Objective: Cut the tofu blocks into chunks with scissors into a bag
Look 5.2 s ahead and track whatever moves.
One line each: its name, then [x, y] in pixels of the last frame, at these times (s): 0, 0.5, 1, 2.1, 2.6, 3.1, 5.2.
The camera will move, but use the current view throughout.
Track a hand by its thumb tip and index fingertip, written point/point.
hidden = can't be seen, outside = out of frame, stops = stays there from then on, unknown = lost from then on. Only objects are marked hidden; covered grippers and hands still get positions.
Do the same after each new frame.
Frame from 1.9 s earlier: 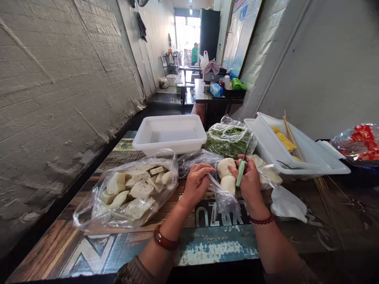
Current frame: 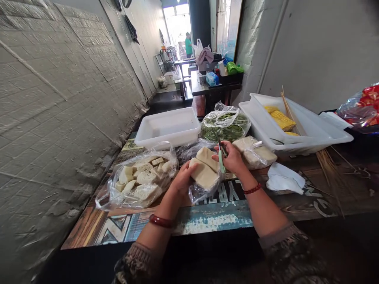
white tofu block: [203, 174] [202, 178] [200, 174] [193, 161] [197, 163] [195, 162] [194, 190]
white tofu block: [208, 158] [213, 164] [214, 162] [207, 152] [211, 152] [212, 150] [210, 163]
clear plastic bag for whole tofu blocks: [204, 188] [203, 188] [199, 184] [196, 178] [201, 176] [203, 174] [163, 200]
left hand: [200, 166]/[201, 164] [205, 170]/[204, 166] [201, 165]/[200, 163] [195, 162]/[195, 155] [199, 166]/[200, 159] [197, 164]/[197, 157] [182, 198]/[200, 168]
right hand: [213, 156]/[219, 145] [208, 165]/[211, 150] [209, 158]/[215, 149] [208, 158]/[214, 148] [211, 160]/[218, 145] [212, 158]/[218, 146] [215, 155]/[216, 147]

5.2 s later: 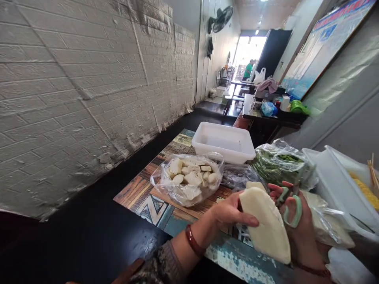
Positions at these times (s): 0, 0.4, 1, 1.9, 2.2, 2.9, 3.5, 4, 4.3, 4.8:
green-handled scissors: [290, 202] [303, 211] [262, 219] [194, 190] [203, 198] [227, 180] [208, 169] [214, 182] [212, 192] [211, 195]
white tofu block: [266, 223] [197, 226] [166, 229] [170, 223] [170, 225] [160, 168] [185, 182] [177, 167] [172, 166] [182, 172]
left hand: [260, 228]/[269, 200] [190, 234]/[203, 206] [163, 242]/[174, 221] [167, 234]/[176, 212] [167, 236]/[175, 214] [160, 170]/[159, 160] [162, 185]/[180, 170] [166, 178]/[167, 156] [167, 175]/[165, 162] [178, 190]/[174, 166]
right hand: [287, 194]/[283, 184] [288, 214]/[270, 200] [250, 216]/[254, 207] [196, 199]/[191, 179] [203, 206]/[201, 191] [217, 187]/[214, 170] [203, 182]/[205, 166] [208, 188]/[205, 172] [205, 205]/[203, 179] [202, 210]/[201, 182]

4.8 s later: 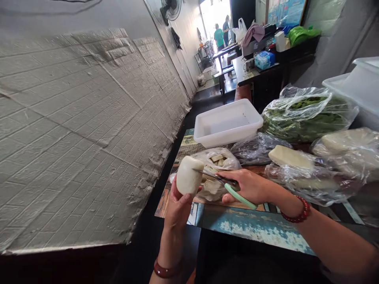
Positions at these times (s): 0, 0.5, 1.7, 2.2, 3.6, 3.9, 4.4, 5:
green-handled scissors: [226, 185] [232, 191] [230, 189] [231, 190] [228, 186] [227, 186] [227, 185] [230, 180]
white tofu block: [189, 175] [195, 190] [197, 188] [198, 190] [203, 190] [203, 190] [202, 192] [194, 190]
left hand: [190, 194]/[182, 173] [191, 192]/[194, 176] [198, 188]/[197, 175] [192, 185]/[199, 175] [200, 183]/[207, 179] [203, 182]/[209, 179] [203, 182]/[206, 183] [185, 181]/[196, 179]
right hand: [222, 202]/[213, 176] [233, 209]/[220, 182] [229, 201]/[221, 185] [231, 213]/[220, 183] [230, 204]/[217, 182] [227, 203]/[216, 185] [226, 197]/[223, 194] [228, 192]/[229, 189]

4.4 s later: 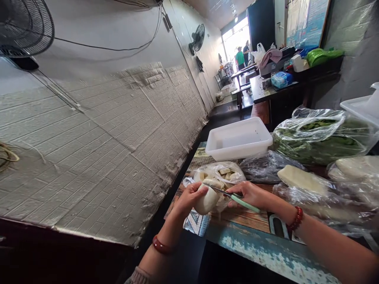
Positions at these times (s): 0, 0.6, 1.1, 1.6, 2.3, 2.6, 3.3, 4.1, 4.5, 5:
white tofu block: [206, 198] [200, 195] [197, 193] [202, 193] [200, 193] [202, 192] [206, 194] [203, 192] [204, 191] [209, 194]
left hand: [208, 189]/[212, 192] [193, 186]/[203, 186] [196, 196]/[197, 182] [203, 197]/[204, 184] [200, 196]/[203, 183] [200, 192]/[204, 183] [206, 195]/[209, 186] [198, 193]/[206, 183] [203, 191]/[209, 184] [208, 192]/[214, 189]
right hand: [228, 207]/[226, 204] [229, 201]/[232, 201] [236, 217]/[224, 188] [236, 222]/[223, 190] [232, 208]/[225, 197] [234, 215]/[224, 190] [236, 222]/[223, 193] [231, 207]/[225, 193] [233, 216]/[224, 192] [231, 211]/[224, 198]

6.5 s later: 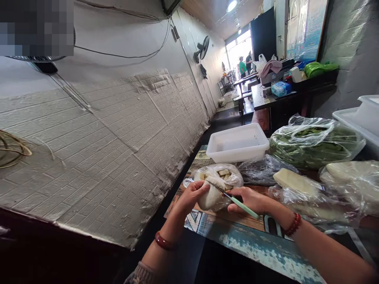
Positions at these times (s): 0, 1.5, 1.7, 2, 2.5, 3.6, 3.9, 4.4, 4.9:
green-handled scissors: [230, 197] [232, 188] [238, 172] [227, 175] [251, 158] [246, 176] [242, 202] [250, 184] [244, 195]
white tofu block: [209, 195] [198, 187] [199, 186] [210, 186] [211, 183] [213, 181] [209, 184] stops
clear plastic bag of tofu chunks: [219, 185] [219, 185] [219, 185] [216, 184] [220, 182] [226, 181] stops
left hand: [210, 186]/[214, 192] [195, 183]/[200, 179] [196, 182]/[201, 179] [207, 182]/[213, 176] [210, 179]/[213, 174] [212, 178]/[212, 173] [207, 183]/[208, 175] [207, 188]/[208, 177] [207, 185]/[208, 177]
right hand: [228, 210]/[225, 204] [229, 195]/[227, 185] [233, 182]/[233, 169] [233, 183]/[228, 172] [245, 161]/[250, 155] [242, 188]/[240, 170] [243, 218]/[234, 196] [248, 195]/[242, 182] [245, 211]/[237, 187]

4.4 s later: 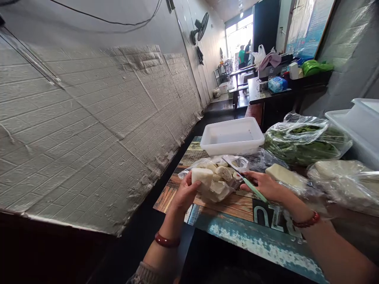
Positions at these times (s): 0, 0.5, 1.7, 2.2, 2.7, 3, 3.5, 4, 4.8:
green-handled scissors: [243, 178] [238, 189] [237, 193] [237, 191] [235, 192] stops
white tofu block: [202, 179] [201, 180] [208, 180] [206, 179] [204, 181] [207, 179] [210, 183] stops
left hand: [201, 183]/[202, 170] [201, 179]/[202, 170] [210, 182]/[211, 174] [209, 181]/[210, 173] [203, 178]/[209, 171] [204, 178]/[211, 172] [210, 182]/[216, 178] [209, 182]/[215, 177] [208, 180]/[214, 178]
right hand: [241, 189]/[235, 177] [238, 205]/[230, 181] [237, 209]/[230, 185] [236, 201]/[230, 187] [235, 202]/[229, 189] [237, 206]/[228, 187] [235, 210]/[225, 189] [232, 204]/[226, 196] [235, 209]/[226, 190]

